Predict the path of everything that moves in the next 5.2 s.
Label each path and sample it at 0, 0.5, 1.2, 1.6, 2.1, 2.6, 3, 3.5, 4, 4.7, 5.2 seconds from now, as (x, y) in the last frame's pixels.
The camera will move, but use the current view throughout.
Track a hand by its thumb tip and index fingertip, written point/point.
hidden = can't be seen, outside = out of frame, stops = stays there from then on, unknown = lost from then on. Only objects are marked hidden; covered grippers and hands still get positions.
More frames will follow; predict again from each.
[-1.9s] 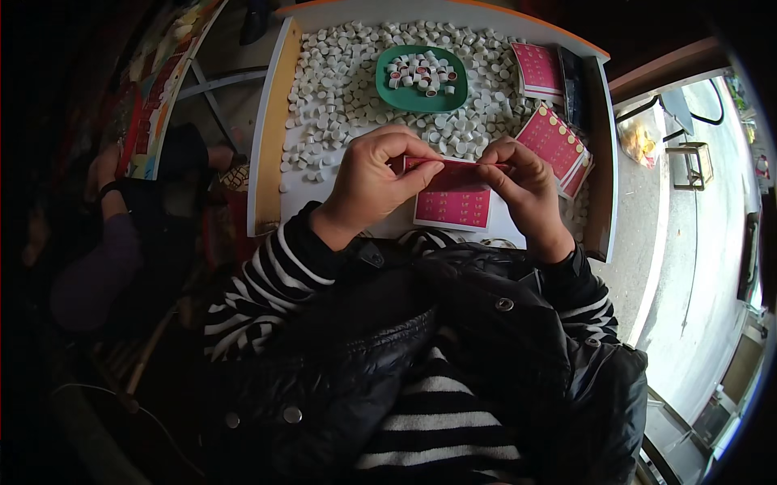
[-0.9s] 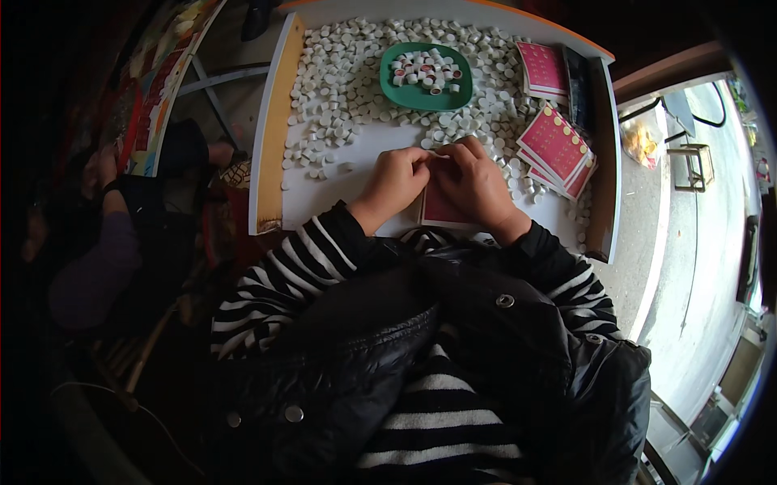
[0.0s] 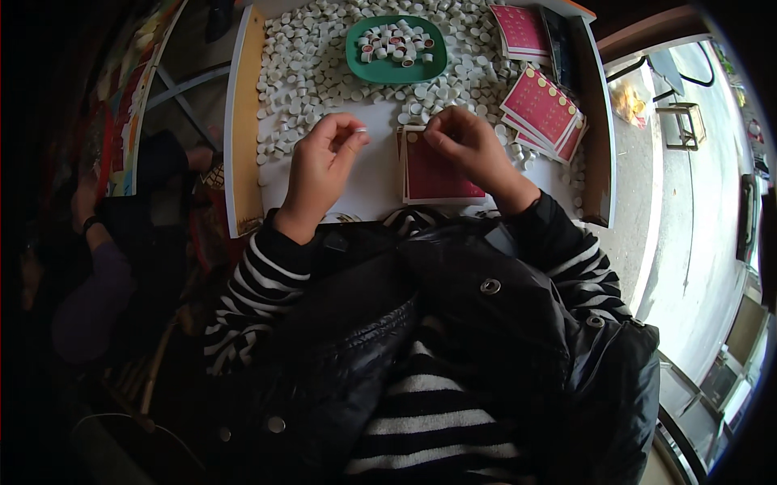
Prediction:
small white cap: (361, 130) (406, 135) (384, 113) hidden hidden hidden hidden hidden hidden hidden hidden
small white cap: hidden hidden hidden hidden (327, 125) (359, 144) (381, 134) (400, 133) hidden hidden hidden
left hand: (362, 140)/(358, 129) (409, 148)/(411, 122) (389, 118)/(392, 87) (348, 87)/(343, 68) (325, 130)/(319, 118) (354, 131)/(343, 119) (381, 147)/(373, 130) (405, 147)/(396, 119) (405, 115)/(403, 95) (318, 135)/(309, 122) (322, 130)/(317, 115)
right hand: (428, 139)/(430, 131) (444, 143)/(422, 135) (440, 141)/(438, 131) (434, 151)/(431, 136) (437, 149)/(443, 141) (454, 133)/(452, 125) (452, 139)/(442, 130) (439, 139)/(412, 130) (440, 138)/(429, 127) (446, 148)/(454, 137) (452, 143)/(458, 134)

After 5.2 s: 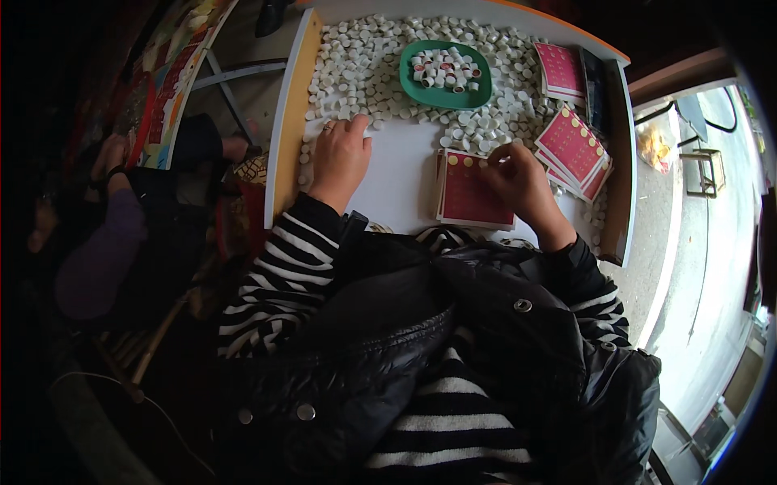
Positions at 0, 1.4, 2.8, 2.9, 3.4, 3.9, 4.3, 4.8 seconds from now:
small white cap: (367, 133) (443, 150) hidden hidden hidden hidden hidden hidden
small white cap: hidden hidden hidden (362, 124) (434, 150) (444, 156) (441, 98) hidden
left hand: (366, 139)/(363, 123) (436, 164)/(447, 107) (360, 133)/(355, 118) (363, 131)/(359, 116) (426, 162)/(429, 139) (435, 167)/(438, 145) (439, 104)/(442, 79) (422, 139)/(420, 129)
right hand: (487, 168)/(493, 161) (485, 161)/(455, 150) (492, 176)/(501, 161) (492, 176)/(501, 160) (493, 166)/(463, 150) (481, 175)/(451, 153) (495, 166)/(495, 148) (505, 184)/(511, 158)

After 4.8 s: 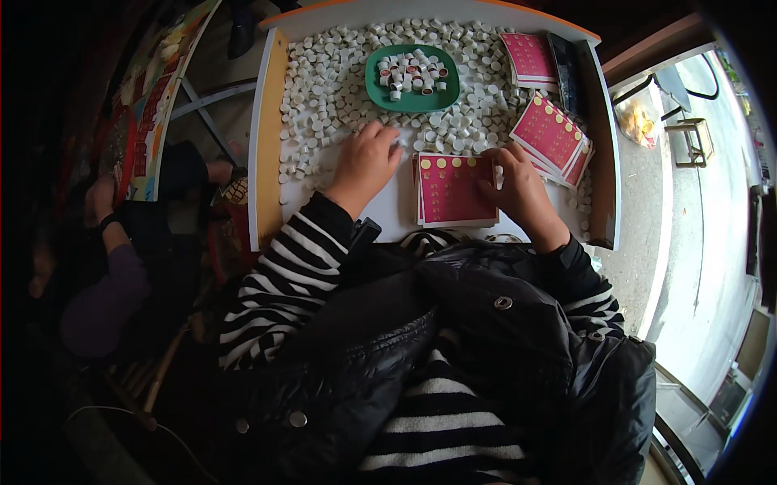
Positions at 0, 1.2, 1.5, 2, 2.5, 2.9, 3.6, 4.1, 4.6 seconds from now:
pink sticker sheet: (456, 189) (456, 189) (456, 189) (456, 189) (456, 189) (455, 182) (455, 181) (451, 176) (448, 169)
small white cap: (399, 144) (442, 169) (441, 164) (441, 161) hidden hidden hidden hidden hidden
left hand: (397, 147)/(394, 137) (447, 177)/(450, 166) (441, 176)/(445, 155) (442, 168)/(446, 142) (425, 146)/(422, 131) (442, 167)/(437, 158) (448, 167)/(451, 152) (440, 165)/(442, 153) (431, 167)/(431, 161)
right hand: (484, 182)/(487, 155) (486, 164)/(489, 160) (473, 174)/(459, 164) (462, 177)/(449, 163) (481, 182)/(480, 157) (472, 172)/(473, 160) (472, 173)/(463, 164) (476, 166)/(479, 158) (467, 168)/(469, 164)

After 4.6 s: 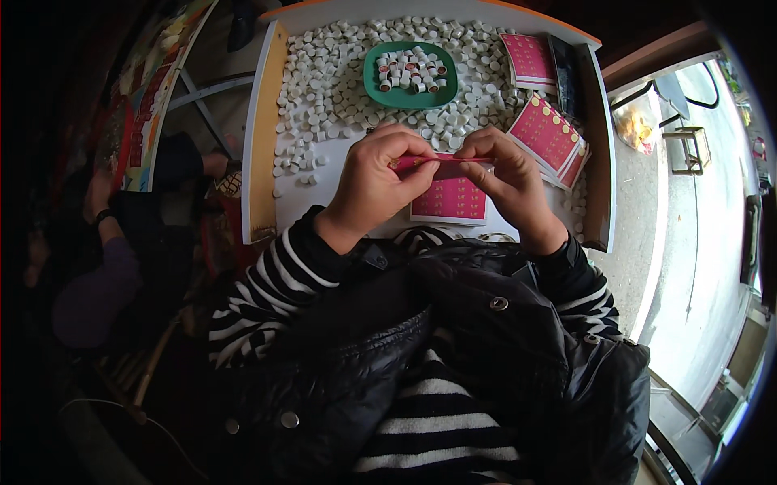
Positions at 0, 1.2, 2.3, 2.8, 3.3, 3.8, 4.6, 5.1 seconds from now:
pink sticker sheet: (444, 166) (449, 183) (443, 186) stops
small white cap: hidden hidden (361, 132) (416, 153) (416, 156) hidden hidden hidden
small white cap: hidden hidden hidden hidden hidden hidden (407, 154) (424, 155)
left hand: (428, 163)/(427, 157) (419, 152)/(432, 125) (366, 138)/(360, 129) (400, 145)/(412, 141) (407, 151)/(415, 137) (368, 127)/(368, 125) (411, 158)/(411, 149) (426, 163)/(423, 146)
right hand: (464, 166)/(466, 162) (477, 164)/(475, 141) (433, 175)/(432, 157) (448, 161)/(435, 155) (438, 165)/(424, 153) (445, 184)/(445, 157) (444, 174)/(447, 161) (454, 165)/(436, 155)

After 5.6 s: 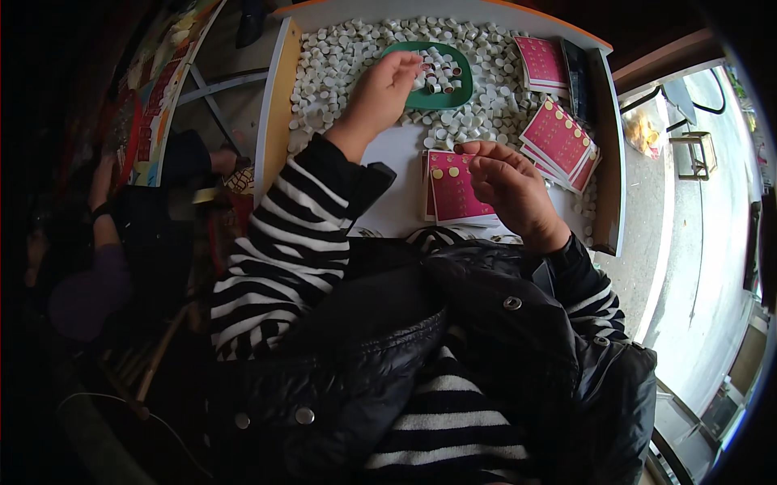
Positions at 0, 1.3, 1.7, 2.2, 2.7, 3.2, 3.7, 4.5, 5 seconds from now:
small white cap: hidden (429, 153) (428, 154) (412, 93) hidden hidden hidden hidden hidden
small white cap: hidden hidden hidden hidden (353, 125) (380, 119) (438, 152) (431, 137) hidden
left hand: (409, 71)/(415, 65) (433, 163)/(440, 140) (429, 163)/(434, 123) (415, 102)/(414, 82) (358, 130)/(350, 119) (386, 133)/(380, 121) (436, 163)/(447, 133) (427, 135)/(428, 80) (351, 124)/(347, 105)
right hand: (483, 160)/(466, 148) (468, 166)/(442, 151) (462, 170)/(438, 154) (472, 180)/(473, 158) (471, 180)/(476, 162) (482, 162)/(478, 159) (479, 168)/(451, 151) (466, 169)/(460, 152) (484, 182)/(485, 156)

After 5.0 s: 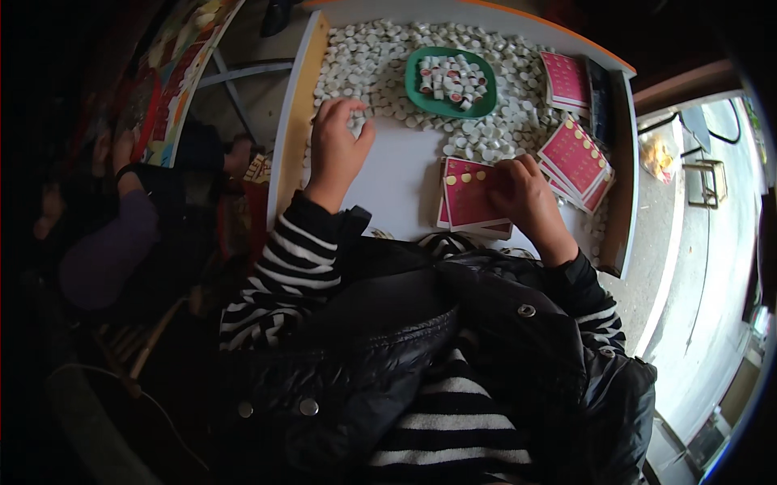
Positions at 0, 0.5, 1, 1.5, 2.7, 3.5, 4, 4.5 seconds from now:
pink sticker sheet: (477, 194) (477, 194) (477, 194) (477, 194) (462, 178) (463, 192) stops
small white cap: hidden (362, 149) (460, 161) (457, 161) hidden hidden hidden hidden
small white cap: hidden hidden hidden hidden (344, 164) (457, 163) (458, 164) hidden
left hand: (368, 125)/(365, 105) (371, 152)/(364, 139) (453, 153)/(464, 153) (452, 158)/(464, 153) (349, 174)/(340, 160) (453, 173)/(456, 155) (456, 173)/(458, 154) (443, 91)/(436, 81)
right hand: (496, 192)/(499, 166) (494, 187)/(498, 167) (498, 176)/(485, 167) (480, 175)/(465, 163) (504, 173)/(505, 167) (505, 177)/(501, 169) (488, 180)/(470, 167) (498, 171)/(501, 156)

